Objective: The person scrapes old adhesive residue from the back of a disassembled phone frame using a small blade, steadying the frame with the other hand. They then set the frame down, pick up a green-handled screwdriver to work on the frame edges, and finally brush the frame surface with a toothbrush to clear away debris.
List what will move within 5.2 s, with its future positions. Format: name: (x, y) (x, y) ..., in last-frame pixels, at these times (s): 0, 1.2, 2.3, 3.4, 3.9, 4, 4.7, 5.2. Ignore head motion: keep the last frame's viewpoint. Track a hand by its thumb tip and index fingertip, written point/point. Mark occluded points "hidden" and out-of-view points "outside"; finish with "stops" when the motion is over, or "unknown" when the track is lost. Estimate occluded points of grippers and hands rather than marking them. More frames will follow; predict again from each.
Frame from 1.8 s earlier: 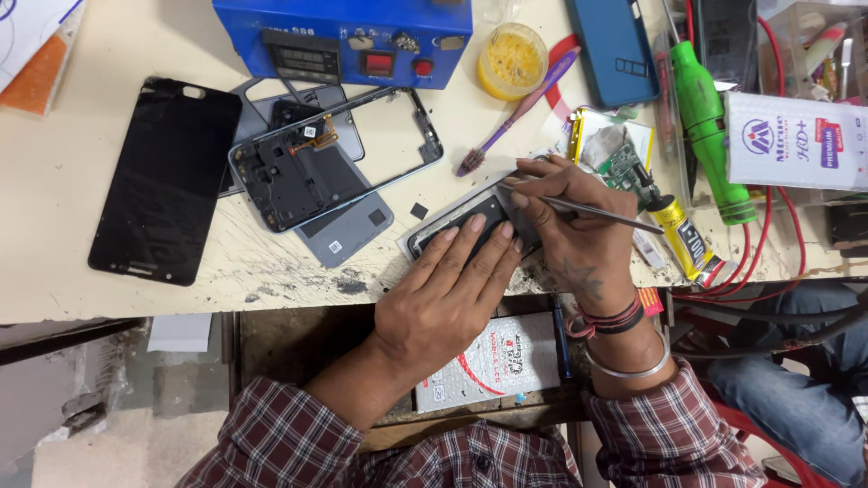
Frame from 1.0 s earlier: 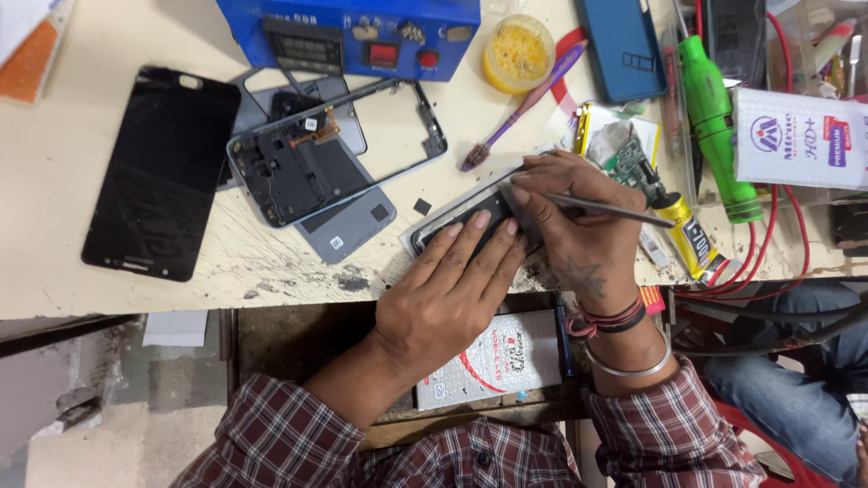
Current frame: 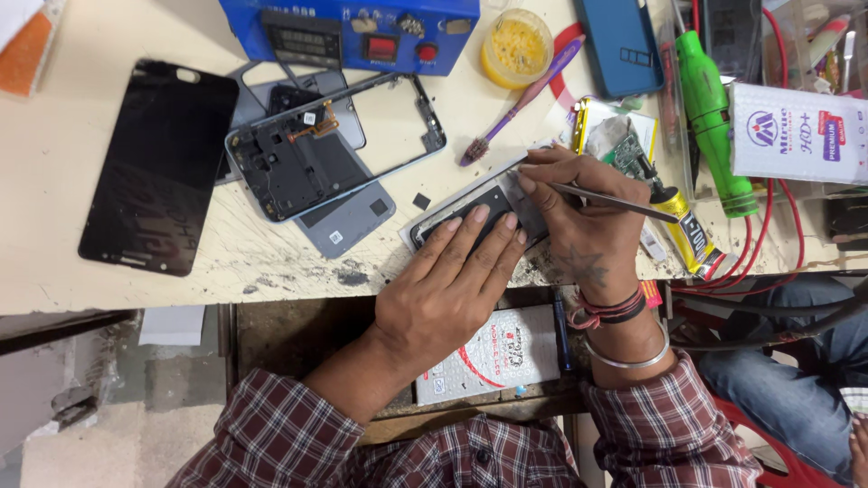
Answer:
grey phone frame with black panel: (492, 213) (492, 213) (492, 213) (492, 213) (492, 213) (500, 211) (495, 243) (468, 245)
thin metal scraping blade: (602, 198) (588, 205) (587, 207) (586, 208) (597, 202) (622, 201) (572, 189) (572, 194)
right hand: (524, 181)/(528, 172) (507, 196)/(514, 191) (509, 197)/(513, 191) (508, 197)/(511, 191) (523, 184)/(529, 173) (551, 184)/(563, 162) (589, 209)/(595, 189) (718, 113)/(732, 93)

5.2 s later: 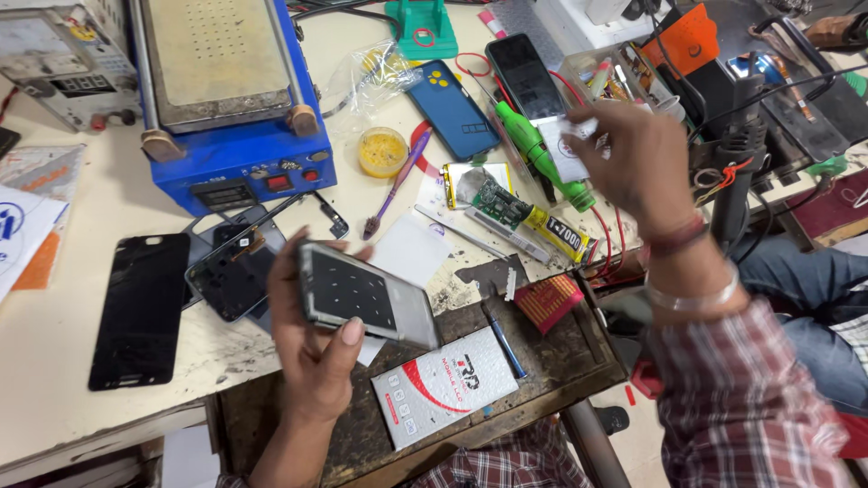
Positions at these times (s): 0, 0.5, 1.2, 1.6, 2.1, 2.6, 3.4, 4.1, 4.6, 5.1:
grey phone frame with black panel: (369, 297) (394, 333) (400, 332) (398, 326) (398, 314) (399, 316) (405, 326) (399, 321) stops
black smartphone: (525, 79) (542, 79) (540, 70) (541, 5) (523, 19) (512, 30) stops
left hand: (360, 321)/(302, 237) (382, 322)/(372, 248) (398, 327)/(382, 249) (399, 323)/(389, 249) (400, 320)/(395, 246) (402, 320)/(397, 246) (409, 320)/(393, 240) (395, 320)/(390, 251) stops
right hand: (565, 139)/(568, 122) (525, 78)/(549, 28) (513, 71)/(566, 29) outside (505, 33)/outside (489, 20)/outside outside (541, 15)/(506, 0) stops

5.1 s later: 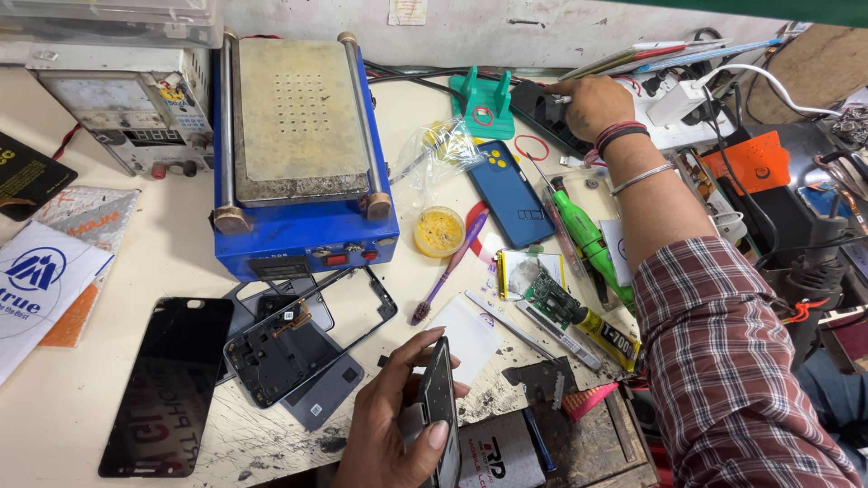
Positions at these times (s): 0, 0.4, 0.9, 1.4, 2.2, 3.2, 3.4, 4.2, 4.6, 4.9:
right hand: (577, 108)/(547, 90) (578, 108)/(547, 89) (576, 107)/(549, 87) (595, 116)/(562, 102) (606, 149)/(572, 128) (610, 166)/(578, 143) (611, 167)/(578, 145) (611, 157)/(593, 138) (668, 90)/(685, 77) (702, 73)/(695, 68)

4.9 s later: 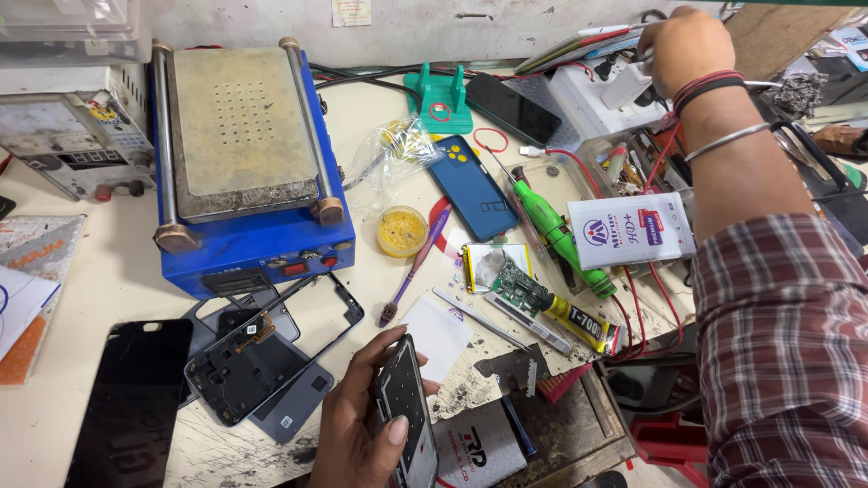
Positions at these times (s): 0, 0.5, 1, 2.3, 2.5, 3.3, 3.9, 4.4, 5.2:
grey phone frame with black panel: (408, 411) (408, 408) (409, 411) (406, 429) (407, 432) (406, 420) (361, 384) (354, 382) (383, 376)
white Mtrue HD+ box: (632, 229) (632, 229) (632, 229) (612, 251) (622, 246) (634, 195) stops
green-handled screwdriver: (557, 236) (557, 236) (557, 236) (557, 236) (557, 236) (553, 231) (620, 363) (547, 455) (545, 420)
left hand: (401, 407)/(398, 331) (404, 407)/(401, 330) (404, 408)/(401, 328) (402, 416)/(397, 331) (403, 416)/(398, 331) (394, 398)/(392, 316) (291, 393)/(326, 300) (220, 457)/(308, 316) (249, 460)/(359, 307)
right hand: (654, 51)/(647, 47) (659, 46)/(660, 48) (658, 64)/(656, 46) (622, 263)/(600, 200) (632, 269)/(626, 224) (553, 226)/(571, 217) (613, 376)/(597, 321) (522, 460)/(525, 409) (522, 422)/(525, 392)

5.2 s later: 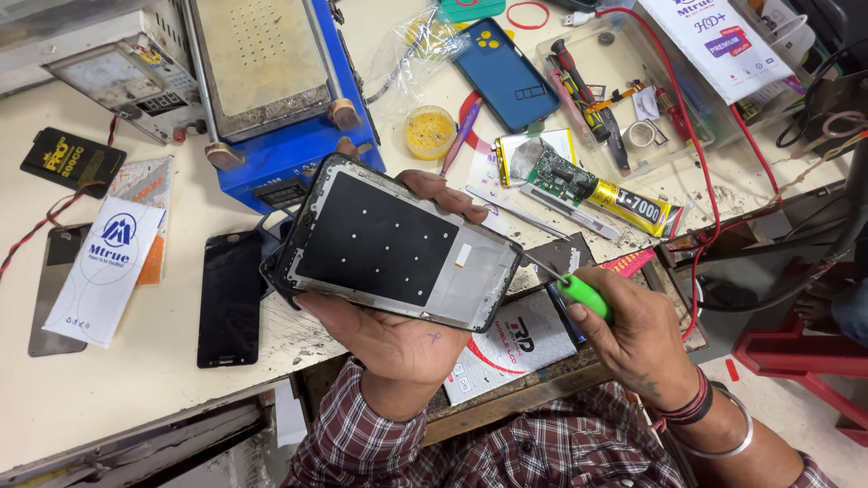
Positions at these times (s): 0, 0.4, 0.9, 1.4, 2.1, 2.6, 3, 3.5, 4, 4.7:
grey phone frame with black panel: (399, 245) (397, 247) (381, 244) (382, 240) (396, 237) (406, 222) (405, 217) (399, 215) (403, 227) (409, 236)
green-handled screwdriver: (586, 297) (588, 302) (577, 298) (567, 286) (558, 271) (555, 251) (542, 230) (531, 217) (543, 208) (558, 197)
left hand: (288, 305)/(374, 186) (276, 278)/(398, 183) (266, 268)/(371, 164) (270, 261)/(381, 151) (294, 245)/(403, 146) (322, 217)/(418, 142) (356, 178)/(422, 134) (358, 176)/(408, 150) (379, 186)/(424, 157) (398, 194)/(449, 171)
right hand: (571, 306)/(576, 279) (573, 310)/(582, 279) (564, 307)/(571, 276) (551, 296)/(559, 265) (541, 280)/(549, 251) (537, 260)/(548, 230) (525, 239)/(536, 209) (514, 226)/(525, 200) (524, 214)/(538, 190) (539, 203)/(551, 175)

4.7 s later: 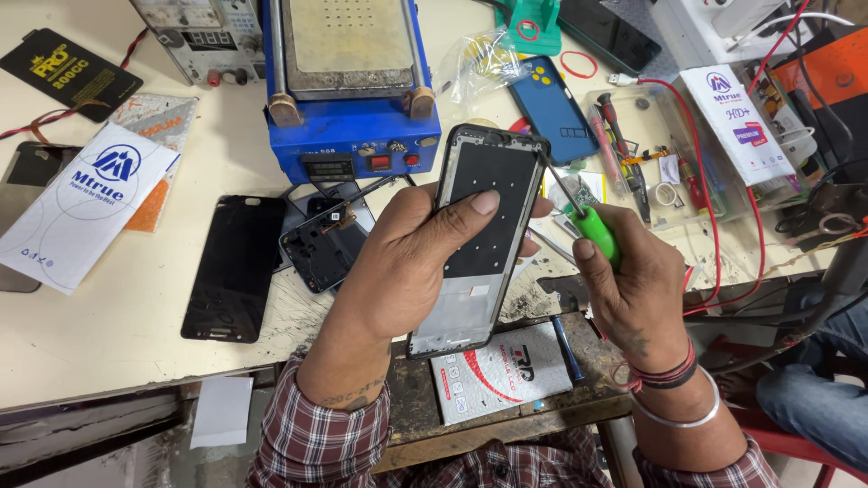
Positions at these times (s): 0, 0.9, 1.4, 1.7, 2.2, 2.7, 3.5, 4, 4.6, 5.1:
grey phone frame with black panel: (479, 241) (479, 271) (479, 273) (477, 269) (478, 273) (475, 270) (485, 280) (486, 285) (486, 290) (491, 293)
green-handled screwdriver: (598, 236) (655, 235) (656, 232) (657, 236) (656, 236) (657, 236) (653, 237) (649, 229) stops
left hand: (487, 197)/(529, 187) (509, 235)/(538, 243) (514, 239)/(542, 243) (509, 234)/(538, 239) (515, 237)/(541, 246) (514, 237)/(539, 248) (527, 252)/(542, 271) (528, 261)/(530, 283) (531, 267)/(531, 287) (536, 270)/(540, 289)
right hand: (579, 237)/(590, 214) (635, 241)/(654, 211) stops

